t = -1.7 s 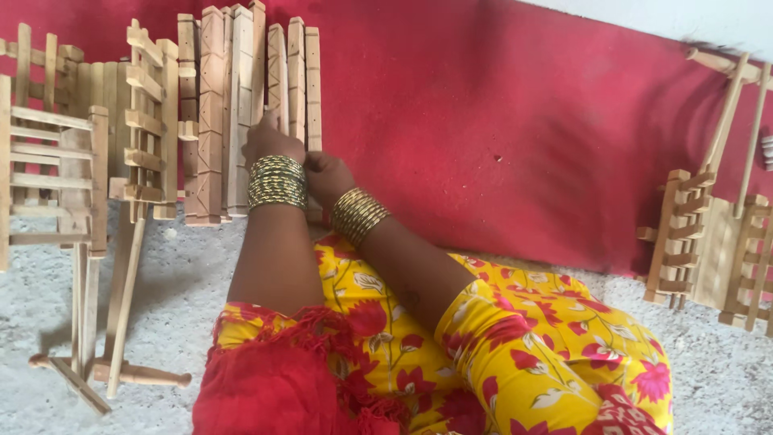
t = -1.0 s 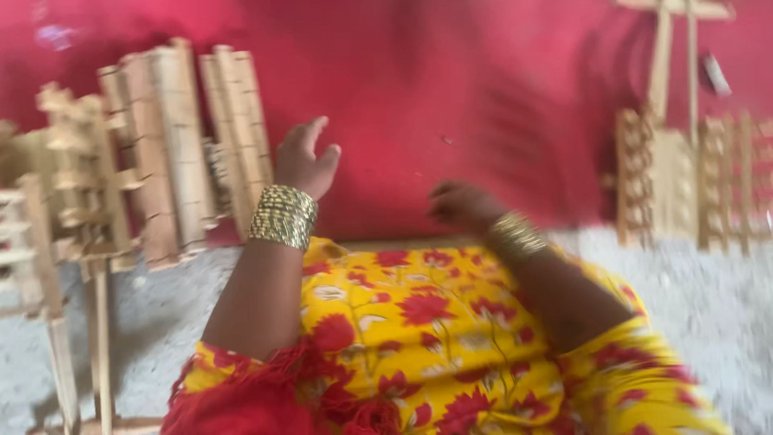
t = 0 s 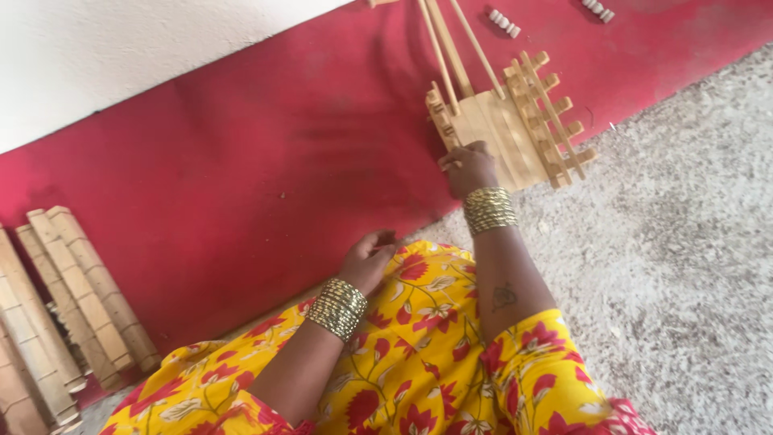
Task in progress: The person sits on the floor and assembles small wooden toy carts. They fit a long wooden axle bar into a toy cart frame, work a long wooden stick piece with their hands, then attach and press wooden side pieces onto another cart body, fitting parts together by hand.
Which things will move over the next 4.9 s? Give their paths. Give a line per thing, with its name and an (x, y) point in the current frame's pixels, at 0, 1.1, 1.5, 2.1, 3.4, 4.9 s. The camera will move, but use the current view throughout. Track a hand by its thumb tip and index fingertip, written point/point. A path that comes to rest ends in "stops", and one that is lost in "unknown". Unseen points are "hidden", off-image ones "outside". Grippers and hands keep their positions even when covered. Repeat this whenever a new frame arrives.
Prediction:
wooden toy cart with slatted sides and long yoke pole: (493, 128) (328, 192) (343, 187) (316, 194) (320, 191) (312, 192)
left hand: (390, 249)/(391, 237) (315, 224)/(328, 212) (373, 241)/(337, 222) (338, 246)/(313, 223) (342, 238)/(320, 220) (308, 229)/(285, 209)
right hand: (451, 163)/(444, 159) (344, 237)/(335, 236) (354, 218)/(354, 217) (348, 197)/(346, 201) (326, 212)/(314, 178) (356, 211)/(328, 193)

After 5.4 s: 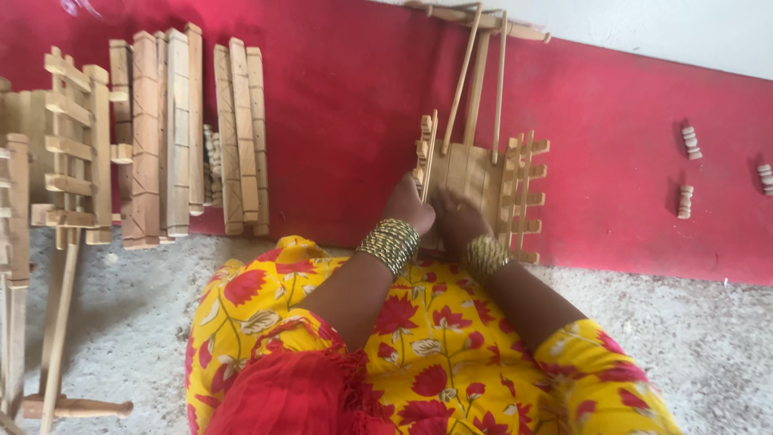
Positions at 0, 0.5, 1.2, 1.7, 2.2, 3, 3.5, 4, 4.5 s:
left hand: (425, 204)/(412, 177) (421, 202)/(407, 173) (425, 204)/(410, 175) (418, 175)/(412, 182) (331, 190)/(325, 199) (436, 207)/(429, 210) (417, 230)/(410, 199) (427, 215)/(412, 178) (416, 216)/(401, 173)
right hand: (445, 223)/(434, 192) (433, 196)/(437, 165) (427, 195)/(437, 162) (426, 218)/(446, 188) (420, 226)/(443, 191) (433, 212)/(444, 186) (435, 220)/(442, 202) (447, 211)/(444, 208) (439, 213)/(436, 213)

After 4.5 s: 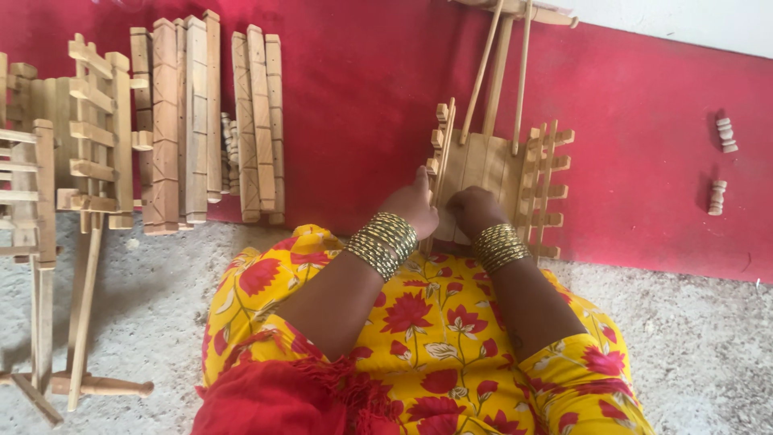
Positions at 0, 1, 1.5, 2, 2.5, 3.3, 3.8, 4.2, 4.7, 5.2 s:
left hand: (432, 208)/(417, 164) (441, 216)/(418, 167) (441, 217)/(417, 166) (443, 216)/(420, 164) (439, 217)/(418, 167) (436, 212)/(423, 159) (439, 210)/(425, 156) (452, 206)/(442, 158) (445, 212)/(440, 164) (429, 217)/(425, 168)
right hand: (455, 205)/(452, 205) (456, 203)/(451, 201) (470, 201)/(474, 188) (456, 176)/(481, 149) (451, 171)/(474, 145) (447, 204)/(469, 173) (447, 187)/(450, 154) (462, 206)/(494, 186) (451, 225)/(492, 197) (454, 186)/(483, 163)

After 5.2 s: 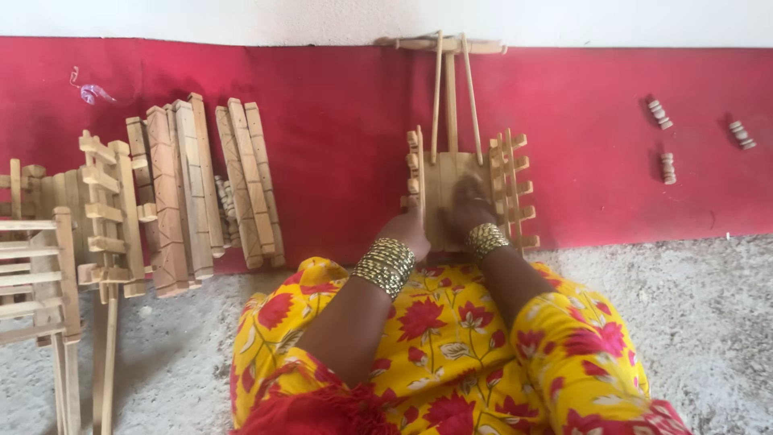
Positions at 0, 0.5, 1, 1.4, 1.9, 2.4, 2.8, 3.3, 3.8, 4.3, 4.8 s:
left hand: (417, 238)/(405, 194) (405, 243)/(393, 200) (397, 238)/(385, 214) (400, 236)/(390, 214) (403, 235)/(394, 213) (405, 235)/(398, 211) (408, 235)/(398, 215) (407, 238)/(400, 206) (413, 240)/(402, 214) (406, 238)/(407, 206) (407, 235)/(396, 214)
right hand: (435, 207)/(457, 181) (419, 198)/(416, 193) (408, 198)/(406, 197) (413, 193)/(412, 191) (416, 235)/(413, 233) (418, 210)/(416, 206) (418, 250)/(417, 251) (413, 234)/(411, 232) (413, 204)/(412, 200) stops

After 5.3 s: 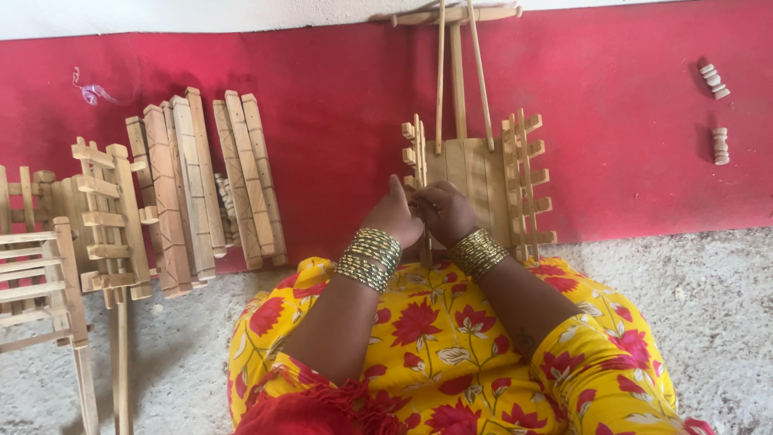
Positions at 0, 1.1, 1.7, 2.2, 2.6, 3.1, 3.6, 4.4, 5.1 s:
wooden toy cart with slatted sides and long yoke pole: (465, 175) (463, 176) (444, 178) (443, 178) (444, 176) (447, 176) (448, 177) (454, 179) (456, 176)
left hand: (415, 221)/(391, 175) (407, 223)/(399, 182) (389, 217)/(376, 174) (385, 218)/(368, 174) (389, 219)/(373, 173) (396, 213)/(376, 167) (401, 220)/(382, 175) (411, 218)/(392, 172) (416, 209)/(398, 165)
right hand: (420, 199)/(418, 194) (426, 225)/(424, 222) (405, 214)/(405, 212) (400, 206)/(399, 205) (402, 198)/(404, 197) (407, 192)/(408, 188) (409, 167)/(410, 162) (419, 135)/(416, 136) (423, 128)/(422, 126)

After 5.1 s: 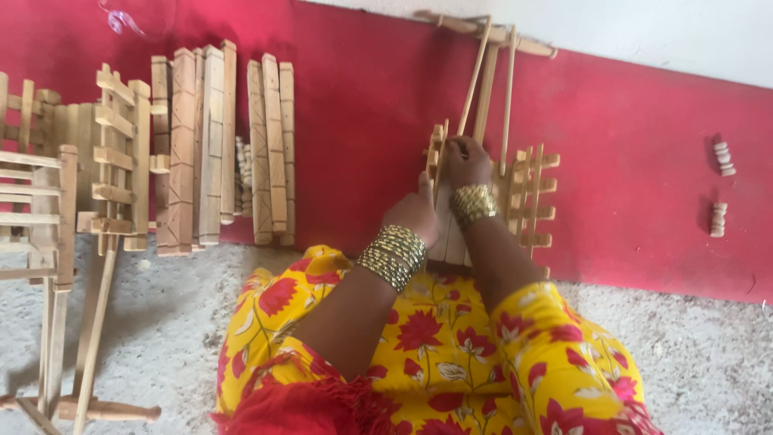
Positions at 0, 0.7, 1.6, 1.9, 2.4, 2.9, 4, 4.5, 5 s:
right hand: (449, 139)/(448, 137) (438, 197)/(438, 195) (457, 249)/(463, 242) (471, 202)/(473, 207) (430, 254)/(433, 237) (427, 259)/(431, 259) (428, 264)/(451, 265) (462, 226)/(454, 225) (471, 221)/(472, 211)

